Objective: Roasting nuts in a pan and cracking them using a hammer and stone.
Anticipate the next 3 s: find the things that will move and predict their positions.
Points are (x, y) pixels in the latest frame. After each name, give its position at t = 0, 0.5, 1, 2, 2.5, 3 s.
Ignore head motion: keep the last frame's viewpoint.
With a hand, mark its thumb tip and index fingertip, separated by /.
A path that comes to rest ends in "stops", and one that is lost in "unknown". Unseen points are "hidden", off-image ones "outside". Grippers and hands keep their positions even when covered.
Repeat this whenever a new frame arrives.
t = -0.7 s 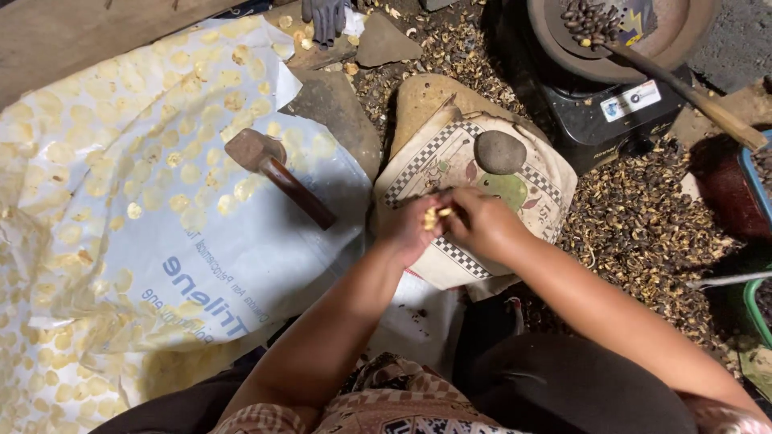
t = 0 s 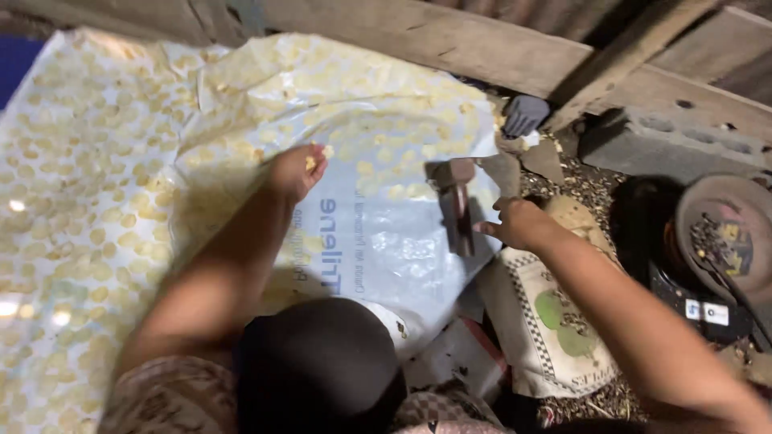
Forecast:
hammer with square metal head: (456, 180) (435, 172) (399, 115) (361, 110) (344, 165) (342, 136)
handful of yellow shelled nuts: (314, 160) hidden hidden (287, 189) hidden hidden
left hand: (318, 141)/(325, 139) (321, 173)/(319, 163) (336, 172)/(330, 169) (335, 193)/(330, 190) (288, 184)/(288, 173) (312, 182)/(305, 179)
right hand: (474, 224)/(492, 212) (420, 195)/(436, 196) (370, 150)/(376, 157) (347, 142)/(356, 144) (342, 185)/(361, 179) (337, 165)/(348, 175)

